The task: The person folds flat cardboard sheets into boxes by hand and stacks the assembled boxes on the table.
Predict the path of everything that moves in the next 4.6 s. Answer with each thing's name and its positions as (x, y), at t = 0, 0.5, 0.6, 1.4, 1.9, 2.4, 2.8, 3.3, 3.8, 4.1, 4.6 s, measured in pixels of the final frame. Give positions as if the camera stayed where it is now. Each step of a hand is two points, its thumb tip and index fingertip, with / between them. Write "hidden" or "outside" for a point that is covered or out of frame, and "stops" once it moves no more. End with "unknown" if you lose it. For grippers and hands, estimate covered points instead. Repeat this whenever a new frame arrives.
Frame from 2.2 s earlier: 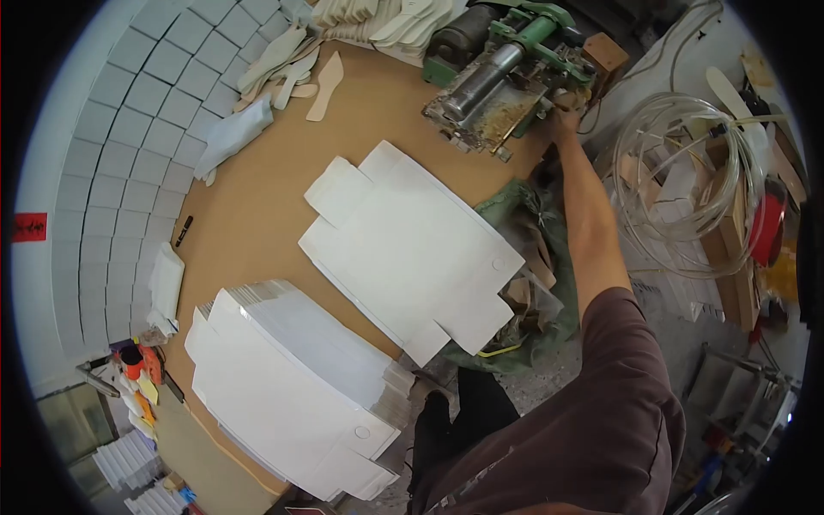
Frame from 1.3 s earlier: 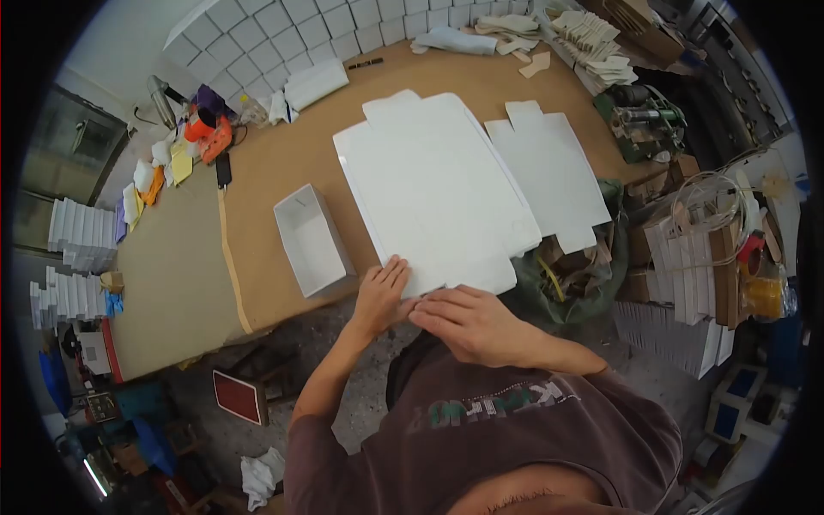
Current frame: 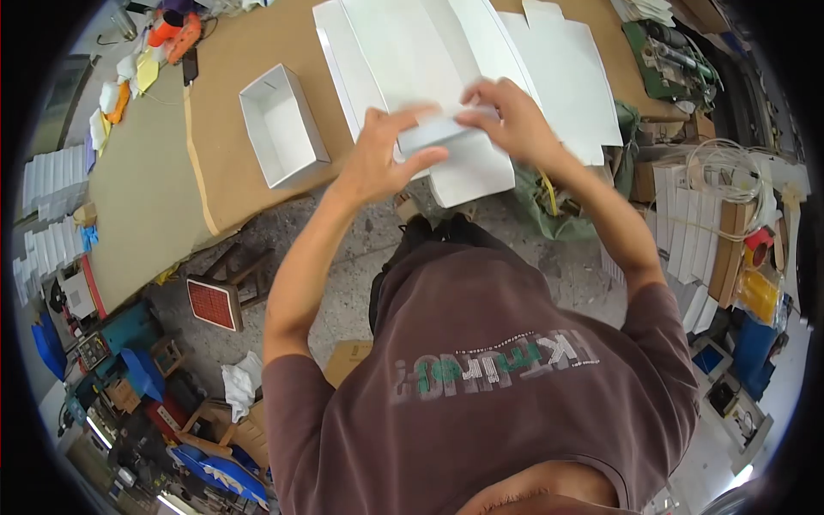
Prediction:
white cardboard box: (412, 64) (449, 128) (449, 128) (464, 141) (468, 125) (258, 110) (273, 109) stops
white cardboard box: hidden hidden hidden (373, 17) (373, 17) (373, 17) (373, 17) (437, 58) (447, 83) (533, 89) (438, 80)
left hand: (431, 148)/(431, 136) (412, 161)/(369, 119) (377, 74)/(337, 44) (410, 65)/(411, 31) (491, 189)/(476, 122) (296, 172)/(304, 150) (313, 173)/(310, 145) (377, 161)/(371, 148) (370, 136)/(358, 156) (374, 127)/(401, 77) (437, 152)/(440, 141)
right hand: (462, 141)/(464, 108) (502, 112)/(500, 83) (470, 42)/(469, 18) (443, 53)/(423, 31) (454, 31)/(460, 30) (415, 67)/(421, 44) (422, 71)/(428, 48) (397, 212)/(377, 191) (441, 264)/(436, 232) (461, 192)/(467, 148) (482, 212)/(465, 157)

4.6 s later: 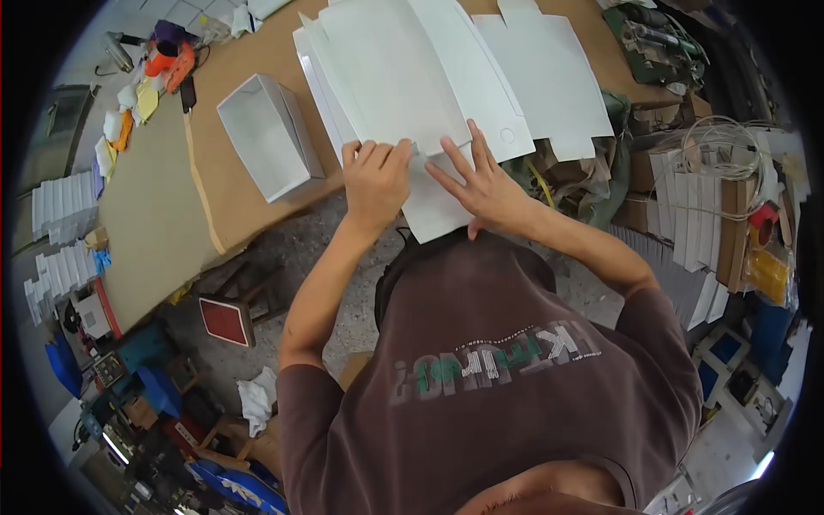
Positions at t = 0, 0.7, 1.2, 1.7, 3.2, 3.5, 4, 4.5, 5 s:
white cardboard box: (399, 90) (421, 133) (420, 138) (432, 138) (252, 136) stops
white cardboard box: hidden hidden hidden (349, 32) (376, 72) (423, 85) (361, 79) (377, 109) (409, 163)
left hand: (408, 159)/(409, 148) (379, 150)/(343, 108) (348, 68)/(333, 25) (379, 63)/(373, 55) (343, 166)/(348, 152) (238, 183)/(237, 164) (402, 161)/(397, 150) (411, 190)/(397, 189) (331, 98)/(350, 64)
right hand: (462, 214)/(437, 162) (469, 88)/(475, 50) (419, 35)/(406, 2) (401, 43)/(404, 44) (301, 243)/(316, 233) (551, 144)/(545, 126) (455, 202)/(429, 152) (440, 180)/(457, 150) (430, 59)/(392, 36)

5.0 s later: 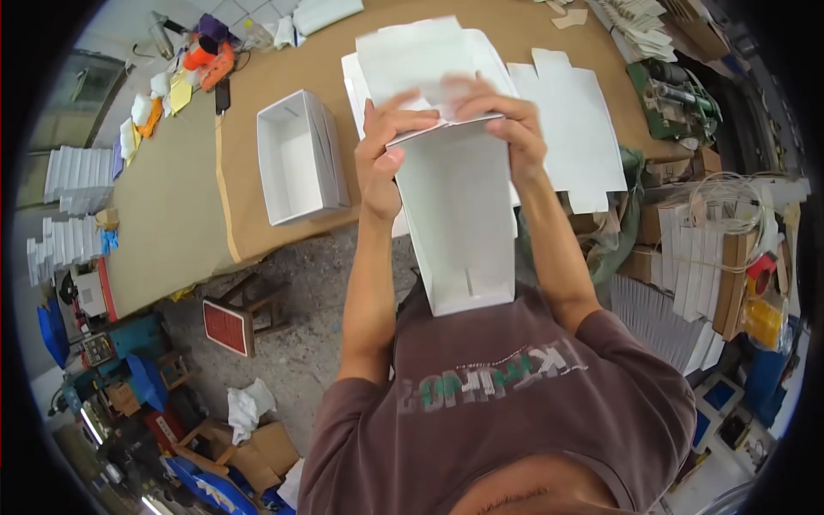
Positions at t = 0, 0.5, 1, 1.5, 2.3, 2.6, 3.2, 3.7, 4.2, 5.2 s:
white cardboard box: hidden hidden hidden hidden (233, 184) outside outside hidden hidden hidden
white cardboard box: (457, 212) (457, 190) (362, 154) (281, 153) (254, 89) outside hidden hidden outside hidden
left hand: (394, 140)/(415, 110) (409, 118)/(401, 114) (388, 269)/(399, 231) (314, 224)/(315, 202) (240, 181)/(247, 159) (287, 36)/(280, 6) outside outside (412, 36)/(386, 24) (397, 88)/(372, 96)
right hand: (486, 118)/(456, 91) (433, 112)/(424, 100) (397, 64)/(404, 65) (332, 217)/(341, 183) (277, 127)/(294, 120) (620, 20)/outside unknown

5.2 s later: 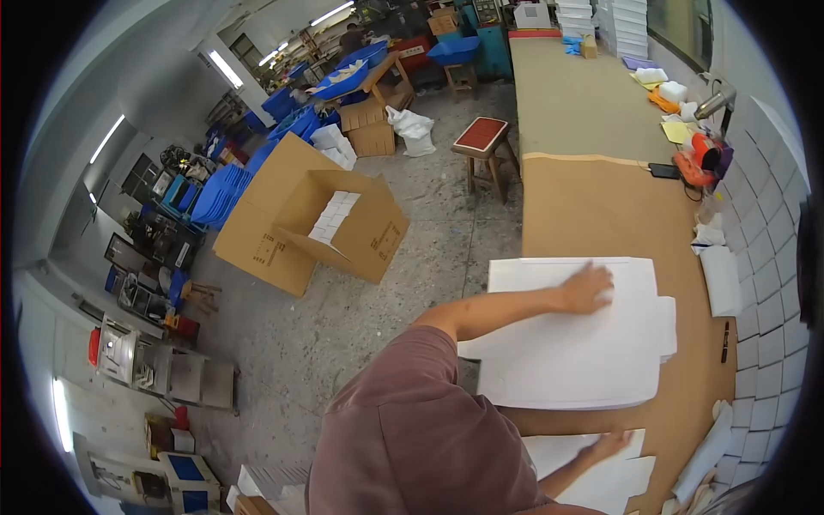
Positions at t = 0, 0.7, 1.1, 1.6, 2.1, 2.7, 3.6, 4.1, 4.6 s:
white cardboard box: (570, 332) (570, 332) (562, 341) (526, 318) (546, 296) (502, 284) (494, 315) (563, 203) (547, 215)
white cardboard box: hidden hidden hidden hidden hidden hidden (615, 305) (615, 305) (554, 317)
left hand: (605, 301)/(606, 280) (475, 272)/(489, 271) (500, 269)/(514, 272) (498, 218)/(508, 221) (481, 289)/(492, 292) (491, 266)/(522, 258) (569, 308)/(590, 310) (519, 218)/(536, 230) (518, 264)/(521, 264)
right hand: (630, 433)/(635, 430) (518, 408)/(536, 411) (460, 377)/(505, 406) (458, 394)/(470, 397) (476, 322)/(501, 320) (497, 345)/(527, 366) (570, 329)/(580, 328) (541, 338)/(566, 352) (468, 251)/(486, 259)

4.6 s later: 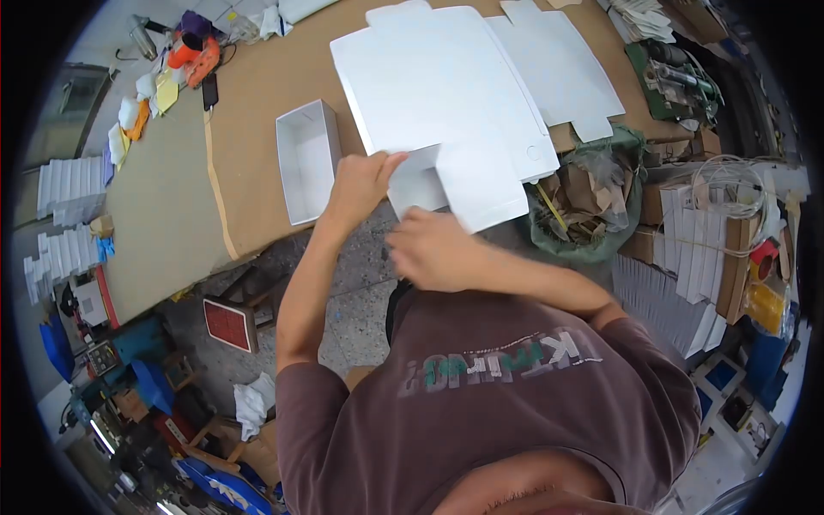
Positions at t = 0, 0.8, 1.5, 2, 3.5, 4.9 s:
white cardboard box: (440, 109) (444, 102) (461, 179) (460, 177) (307, 140) (307, 140)
white cardboard box: hidden hidden hidden (423, 38) (426, 103) (449, 135)
left hand: (403, 166)/(395, 168) (455, 170)/(453, 152) (398, 87)/(398, 62) (405, 98)/(402, 71) (422, 211)/(407, 178) (460, 221)/(446, 199)
right hand: (410, 241)/(408, 214) (487, 179)/(479, 149) (464, 78)/(450, 51) (444, 87)/(435, 78) (497, 156)/(506, 128) (504, 198)/(510, 162)

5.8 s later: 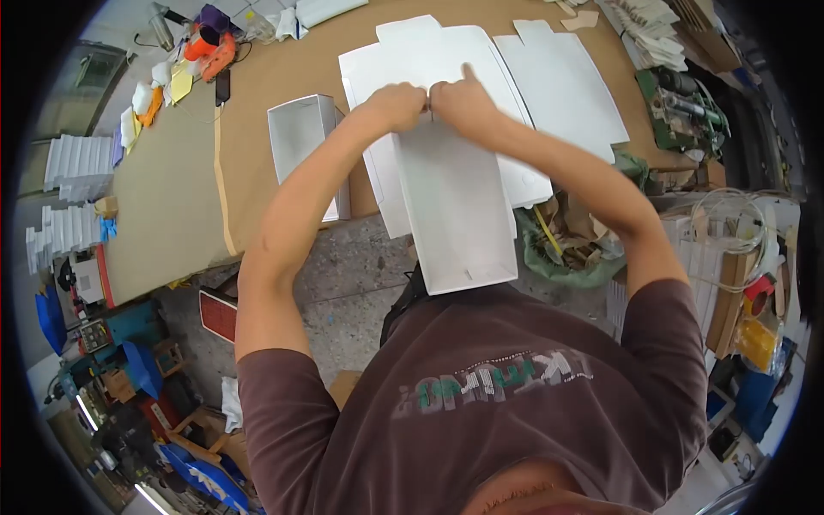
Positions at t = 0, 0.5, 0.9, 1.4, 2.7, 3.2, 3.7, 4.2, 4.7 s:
white cardboard box: (455, 200) (283, 151) (293, 167) (301, 158) (301, 158) (301, 158) (301, 158) hidden hidden
white cardboard box: (418, 62) (418, 62) (418, 62) (423, 112) (425, 127) (447, 211) (445, 212) (291, 168) (285, 152)
left hand: (423, 114)/(415, 106) (302, 242)/(312, 217) (301, 239)/(311, 231) (405, 231)/(401, 200) (447, 207)/(429, 203) (395, 135)/(390, 89) (408, 121)/(401, 113) (341, 260)/(361, 236) (326, 234)/(316, 210)
right hand: (456, 108)/(445, 97) (322, 67)/(306, 53) (290, 121)/(300, 100) (303, 191)/(292, 167) (469, 200)/(489, 181) (472, 124)/(448, 95) (431, 118)/(437, 116) (372, 135)/(378, 112) (334, 226)/(338, 192)

